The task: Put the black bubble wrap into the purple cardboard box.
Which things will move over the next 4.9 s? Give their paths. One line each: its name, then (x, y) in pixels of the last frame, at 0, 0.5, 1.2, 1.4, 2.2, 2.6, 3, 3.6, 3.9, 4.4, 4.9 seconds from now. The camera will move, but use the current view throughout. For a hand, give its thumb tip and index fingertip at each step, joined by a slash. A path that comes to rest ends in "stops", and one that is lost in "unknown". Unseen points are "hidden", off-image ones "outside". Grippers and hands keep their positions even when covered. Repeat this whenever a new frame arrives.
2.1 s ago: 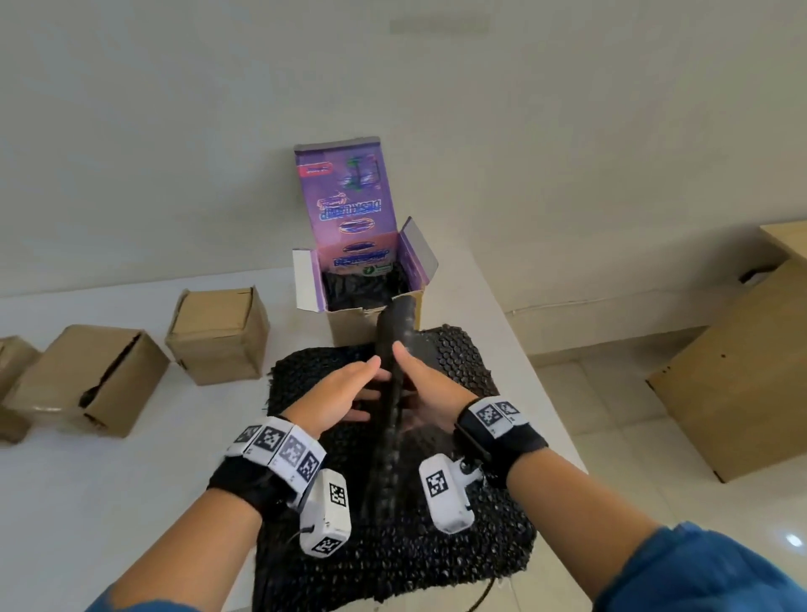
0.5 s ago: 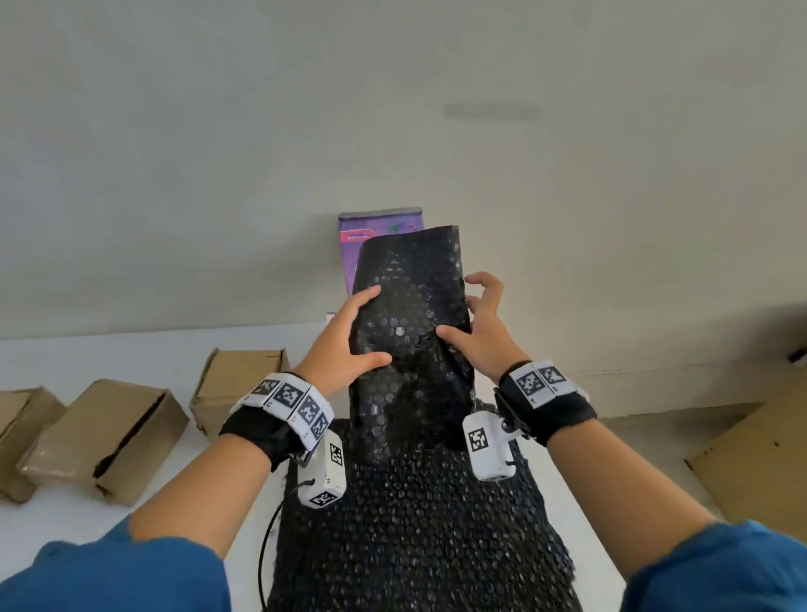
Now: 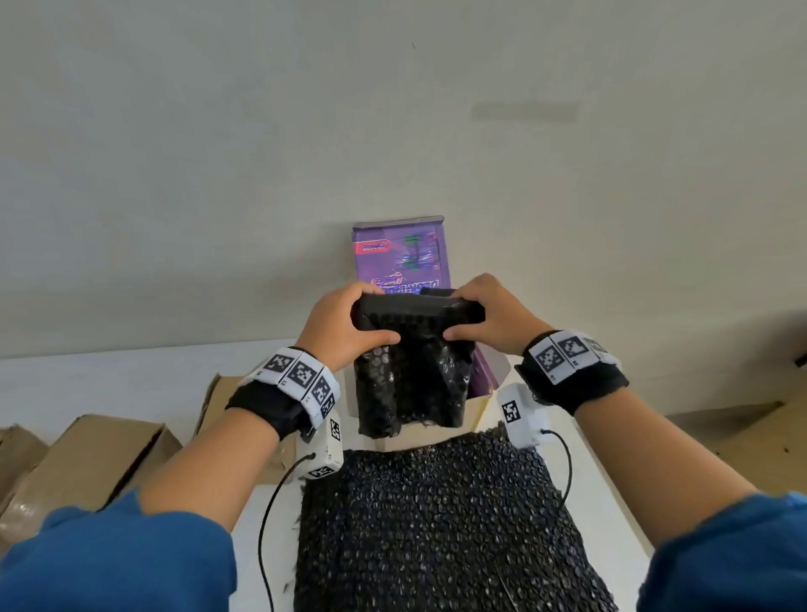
black bubble wrap sheet: (415, 356) (418, 351) (417, 380) stops
black bubble wrap sheet: (441, 536) (441, 536) (441, 536) (441, 536) (441, 536) (441, 536) (441, 536) (439, 592) (444, 595) (505, 577) (521, 576)
left hand: (398, 335)/(380, 294) (392, 322)/(359, 305) (402, 378)/(388, 345) (403, 383)/(391, 349) (391, 375)/(383, 352) (374, 486)/(362, 453) (360, 573)/(325, 544) (349, 578)/(337, 575) (368, 572)/(353, 581) (519, 559)/(543, 565) (527, 574)/(485, 556)
right hand: (442, 338)/(443, 312) (427, 320)/(455, 284) (428, 385)/(430, 344) (415, 384)/(410, 333) (422, 371)/(419, 350) (486, 519)/(478, 491) outside/(495, 546) (484, 610)/(495, 541) (486, 610)/(495, 542) (530, 543)/(524, 546) (577, 561)/(588, 530)

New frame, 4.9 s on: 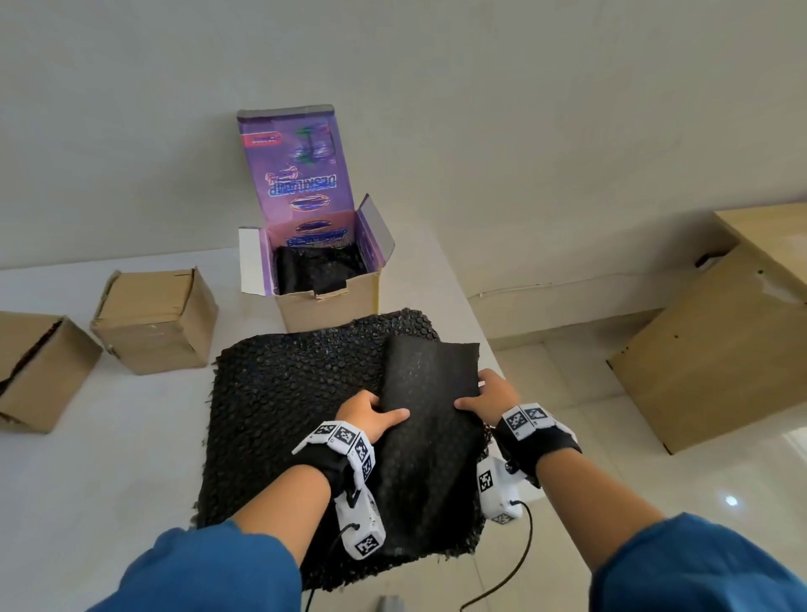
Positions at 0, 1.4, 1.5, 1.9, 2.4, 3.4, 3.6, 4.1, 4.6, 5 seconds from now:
black bubble wrap sheet: (429, 435) (348, 291) (341, 272) (326, 256) (317, 260) (306, 266) stops
black bubble wrap sheet: (315, 435) (315, 435) (315, 435) (315, 435) (315, 435) (315, 435) (315, 435) (315, 435) (334, 446) (344, 448)
left hand: (408, 413)/(380, 407) (289, 256)/(276, 253) (277, 231)/(260, 224) (285, 233)/(261, 219) (291, 271)/(283, 234) (287, 264)/(288, 248) (266, 283)/(261, 258) (242, 427)/(218, 418) (231, 416)/(210, 426) (314, 376)/(310, 388)
right hand: (455, 404)/(469, 383) (363, 232)/(360, 229) (348, 207)/(352, 213) (338, 230)/(349, 206) (310, 279)/(311, 229) (305, 279)/(307, 253) (324, 266)/(324, 252) (361, 432)/(363, 399) (361, 430)/(366, 400) (348, 379)/(360, 387)

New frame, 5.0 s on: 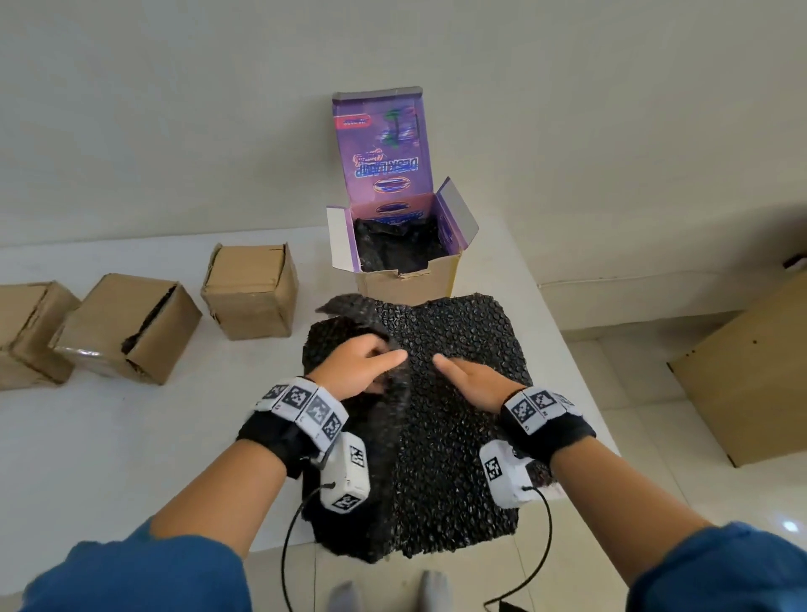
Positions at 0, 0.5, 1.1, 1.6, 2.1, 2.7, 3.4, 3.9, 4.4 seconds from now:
black bubble wrap sheet: (416, 423) (469, 406) (478, 408) (458, 322) (423, 224) (407, 218) (403, 242) (402, 244) (405, 233)
left hand: (405, 350)/(399, 361) (435, 371)/(417, 356) (464, 355)/(463, 351) (459, 287)/(433, 208) (390, 200)/(370, 178) (378, 192)/(354, 166) (416, 274)/(409, 240) (429, 270)/(433, 257) (390, 223)/(395, 219)
right hand: (432, 356)/(436, 366) (506, 374)/(512, 360) (503, 379)/(520, 334) (514, 292)/(510, 249) (458, 166)/(464, 166) (422, 197)/(449, 152) (419, 234)/(431, 202) (437, 210)/(435, 203) (458, 237)/(460, 217)

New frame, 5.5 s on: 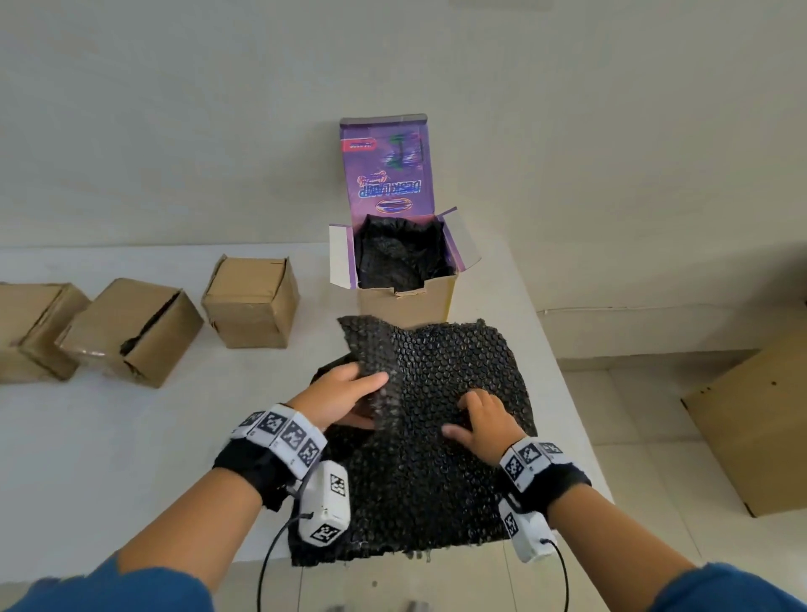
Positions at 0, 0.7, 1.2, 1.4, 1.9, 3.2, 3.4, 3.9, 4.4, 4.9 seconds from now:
black bubble wrap sheet: (419, 435) (481, 433) (484, 419) (475, 395) (436, 358) (397, 268) (397, 267) (398, 265) (401, 255) (401, 255)
left hand: (386, 373)/(393, 377) (458, 416)/(450, 392) (460, 386)/(460, 346) (444, 370)/(435, 320) (401, 333)/(395, 326) (385, 282)/(382, 251) (381, 269)/(382, 250) (365, 264)/(357, 240) (326, 369)/(313, 355) (349, 397)/(342, 408)
right hand: (443, 425)/(461, 407) (510, 404)/(531, 384) (509, 390)/(539, 353) (501, 388)/(539, 321) (478, 329)/(488, 317) (385, 284)/(388, 248) (387, 288)/(387, 251) (374, 288)/(372, 256) (433, 380)/(435, 369) (403, 419)/(413, 403)

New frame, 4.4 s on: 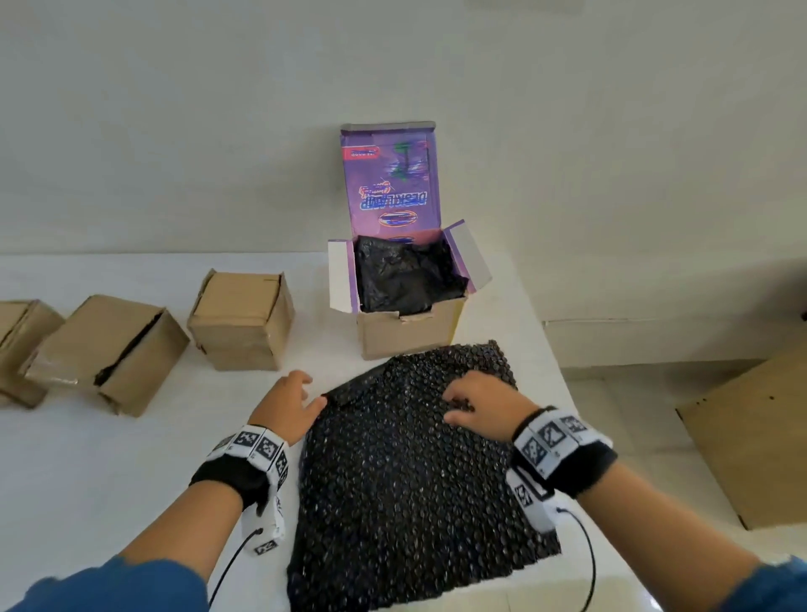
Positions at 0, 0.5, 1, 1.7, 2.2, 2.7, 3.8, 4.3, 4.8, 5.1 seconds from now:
black bubble wrap sheet: (416, 480) (424, 460) (467, 458) (487, 455) (474, 451) (447, 426) (394, 261) (394, 265) (392, 255) (388, 245)
left hand: (324, 397)/(310, 380) (350, 431)/(342, 442) (445, 448)/(457, 438) (475, 455)/(468, 416) (441, 438)/(440, 389) (408, 382)/(406, 373) (381, 277)/(375, 235) (387, 291)/(379, 258) (394, 312)/(378, 269) (390, 311)/(378, 264)
right hand: (442, 413)/(443, 398) (408, 454)/(418, 432) (447, 426)/(454, 413) (520, 441)/(538, 416) (513, 428)/(504, 379) (498, 389)/(502, 382) (414, 251)/(429, 221) (393, 304)/(389, 266) (419, 303)/(402, 272) (428, 296)/(412, 264)

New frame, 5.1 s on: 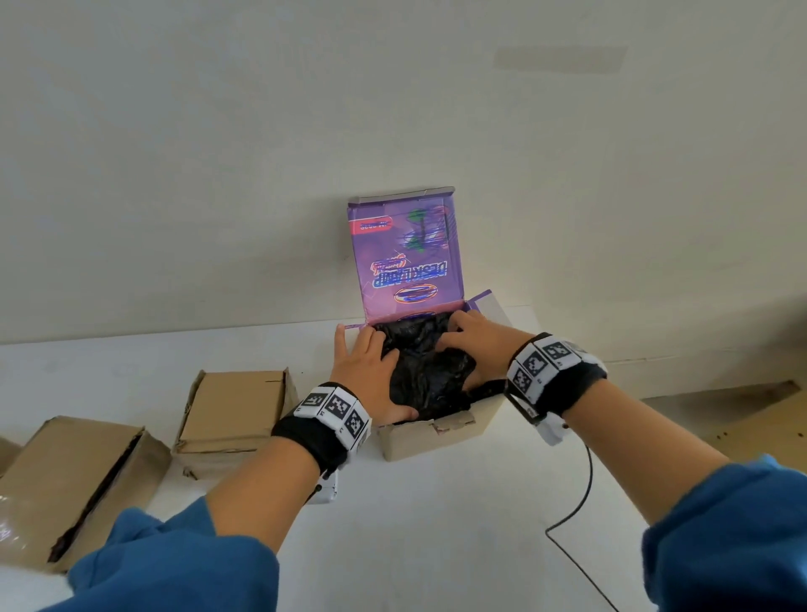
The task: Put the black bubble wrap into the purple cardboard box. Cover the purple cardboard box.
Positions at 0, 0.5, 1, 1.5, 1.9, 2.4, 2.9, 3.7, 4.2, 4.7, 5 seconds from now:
purple-lined cardboard box: (422, 343) (422, 343) (422, 343) (422, 343) (425, 350) (436, 381) (433, 387) stops
black bubble wrap sheet: (429, 366) (437, 375) (464, 398) (464, 398) (464, 398) (464, 398) hidden hidden hidden hidden hidden
left hand: (417, 411)/(396, 348) (416, 409)/(393, 352) (396, 366)/(364, 319) (399, 364)/(388, 346) (405, 353)/(371, 290) (386, 336)/(403, 313) (401, 390)/(401, 369) (388, 416)/(395, 388) (423, 430)/(418, 399) (405, 422)/(417, 399) (424, 434)/(416, 401)
right hand: (459, 387)/(436, 346) (452, 361)/(438, 341) (483, 344)/(479, 320) (490, 359)/(477, 346) (480, 374)/(483, 326) (495, 362)/(483, 360) (491, 382)/(488, 356) (487, 397)/(479, 377) (457, 427)/(461, 427) (461, 427)/(460, 434) (459, 419)/(460, 427)

